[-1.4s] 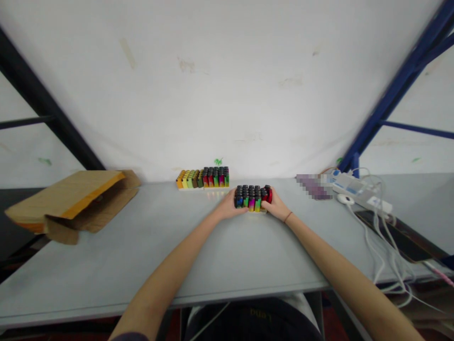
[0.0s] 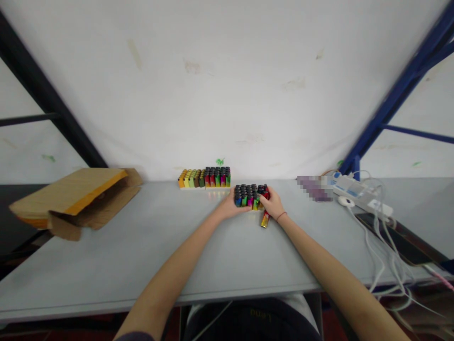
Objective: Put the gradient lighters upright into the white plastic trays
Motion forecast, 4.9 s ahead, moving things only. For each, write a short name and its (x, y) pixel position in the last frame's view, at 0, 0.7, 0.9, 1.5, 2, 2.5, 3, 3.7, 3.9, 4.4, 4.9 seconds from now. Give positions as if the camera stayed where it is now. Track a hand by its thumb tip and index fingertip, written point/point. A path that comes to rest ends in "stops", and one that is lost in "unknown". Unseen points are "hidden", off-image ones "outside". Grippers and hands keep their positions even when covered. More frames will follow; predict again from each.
white plastic lighter tray: (250, 203) (250, 203) (251, 203) (251, 202) (250, 203) (251, 203) (250, 203) (249, 203) (251, 206) (270, 211) (273, 201)
handful of gradient lighters: (265, 192) (269, 184) (281, 185) (276, 184) (275, 184) (276, 185) (278, 186) (279, 187) (286, 186) (286, 186) hidden
red and gold gradient lighter: (265, 219) (271, 207) (285, 200) (285, 201) (285, 201) (283, 201) (284, 199) (288, 196) (290, 195) hidden hidden
bunch of gradient lighters: (248, 195) (249, 195) (249, 195) (249, 195) (248, 195) (248, 196) (248, 196) (247, 196) (249, 199) (270, 197) (272, 187)
left hand: (250, 209)/(241, 188) (251, 208)/(242, 189) (251, 208)/(242, 189) (251, 208)/(241, 188) (251, 208)/(241, 188) (251, 208)/(242, 188) (251, 208)/(242, 189) (251, 208)/(240, 189) (252, 212)/(243, 193) (274, 203)/(260, 184) (279, 183)/(260, 178)
right hand: (259, 195)/(261, 193) (265, 179)/(270, 183) (276, 180)/(278, 185) (280, 179)/(284, 181) (275, 184)/(275, 179) (270, 189)/(270, 185) (274, 185)/(277, 180) (271, 188)/(272, 182) (257, 216)/(257, 190) (271, 192)/(273, 186) (275, 180)/(278, 183)

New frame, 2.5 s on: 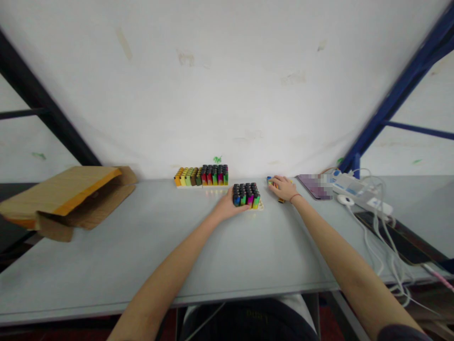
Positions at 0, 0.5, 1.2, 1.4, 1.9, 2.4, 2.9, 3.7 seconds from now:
white plastic lighter tray: (249, 202) (248, 202) (247, 202) (248, 205) (268, 210) (271, 200) (278, 201) (281, 192)
handful of gradient lighters: (275, 184) (277, 184) (278, 186) (284, 185) (284, 185) hidden hidden hidden
red and gold gradient lighter: (282, 200) (283, 197) (287, 195) (288, 193) hidden hidden hidden hidden
bunch of gradient lighters: (246, 194) (246, 194) (245, 195) (247, 197) (268, 195) (271, 185) (279, 186) (281, 179)
left hand: (248, 207)/(240, 187) (249, 207)/(239, 187) (248, 207)/(238, 188) (250, 211)/(241, 191) (272, 202)/(258, 182) (278, 181)/(258, 176) unknown
right hand: (269, 187)/(268, 183) (273, 183)/(276, 178) (269, 186)/(270, 181) (255, 215)/(255, 188) (269, 191)/(271, 184) (274, 178)/(277, 181) (286, 185)/(286, 187) (287, 182)/(289, 186)

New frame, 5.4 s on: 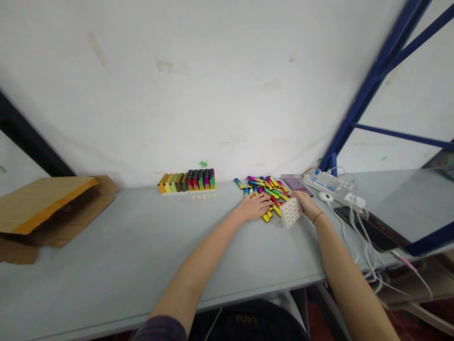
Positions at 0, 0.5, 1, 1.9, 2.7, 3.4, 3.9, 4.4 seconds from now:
white plastic lighter tray: (291, 211) (292, 212) (289, 209) (285, 204) (235, 187) (227, 186) (226, 186) (217, 185)
tray of yellow and olive lighters: (173, 184) (173, 184) (173, 184) (173, 184) (173, 184) (173, 185) (172, 189) (167, 208)
bunch of gradient lighters: (265, 192) (263, 191) (264, 190) (263, 195) (256, 185) stops
bunch of gradient lighters: (201, 179) (201, 179) (201, 179) (201, 179) (201, 179) (201, 179) (201, 179) (192, 180)
left hand: (269, 208)/(275, 208) (276, 212)/(280, 207) (282, 215)/(285, 209) (254, 189)/(251, 183) (215, 192)/(217, 187) (174, 189)/(165, 179) (172, 200)/(165, 185) (164, 221)/(162, 199)

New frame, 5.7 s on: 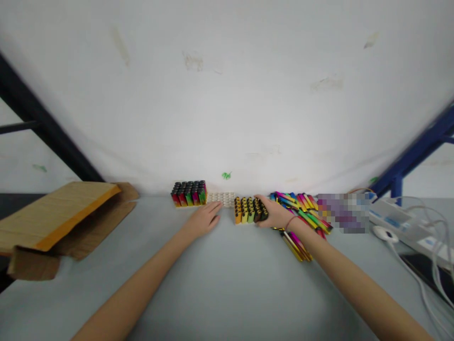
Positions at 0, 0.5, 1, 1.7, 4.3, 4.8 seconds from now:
white plastic lighter tray: (190, 200) (186, 199) (185, 200) (176, 217) (286, 210) (293, 217)
bunch of gradient lighters: (189, 192) (185, 192) (184, 192) (174, 209) (285, 199) (289, 209)
left hand: (218, 216)/(223, 206) (214, 217)/(219, 207) (182, 207)/(176, 192) (173, 228)/(169, 208) (269, 201)/(274, 201) (272, 212)/(270, 204)

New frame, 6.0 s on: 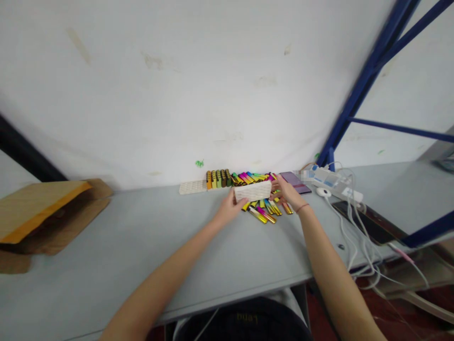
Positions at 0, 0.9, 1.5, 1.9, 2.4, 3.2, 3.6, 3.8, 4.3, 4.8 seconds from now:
white plastic lighter tray: (253, 191) (182, 203) (183, 206) (170, 202) (160, 194) (163, 191) stops
small black lighter cap: (341, 246) (315, 222) (290, 196) (283, 190) (292, 201) stops
left hand: (247, 199)/(244, 191) (172, 213)/(176, 205) (176, 217)/(172, 212) (166, 209)/(164, 206) (156, 200)/(155, 198) (220, 217)/(222, 207) (221, 222)/(222, 209) (220, 223)/(221, 210) (225, 227)/(224, 214) (170, 200)/(166, 191)
right hand: (274, 175)/(268, 187) (314, 226)/(315, 228) (290, 199)/(290, 199) (282, 195)/(281, 191) (227, 212)/(228, 212) (220, 230)/(218, 213) (221, 226)/(217, 219) (216, 227)/(216, 227) unknown

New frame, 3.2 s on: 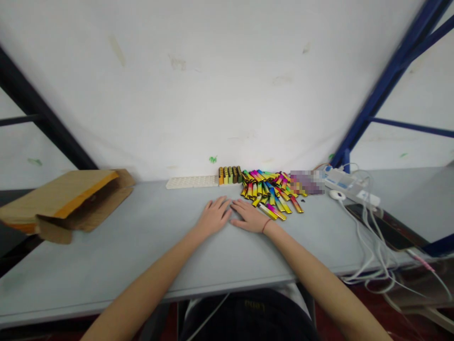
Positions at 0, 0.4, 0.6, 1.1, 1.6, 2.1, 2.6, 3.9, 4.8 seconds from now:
white plastic lighter tray: (179, 183) (179, 183) (179, 183) (179, 183) (180, 183) (178, 199) (208, 206) (227, 209) (227, 211)
gold gradient lighter: hidden hidden hidden (269, 212) (269, 212) (269, 212) (267, 207) (261, 202) (253, 204)
left hand: (230, 211)/(232, 202) (231, 216)/(232, 204) (230, 217)/(231, 205) (235, 221)/(234, 209) (184, 192)/(181, 184) (177, 198)/(171, 202) (208, 207)/(204, 199) (220, 222)/(219, 199) (216, 225)/(216, 202)
right hand: (230, 223)/(229, 207) (231, 219)/(228, 213) (227, 220)/(227, 221) unknown

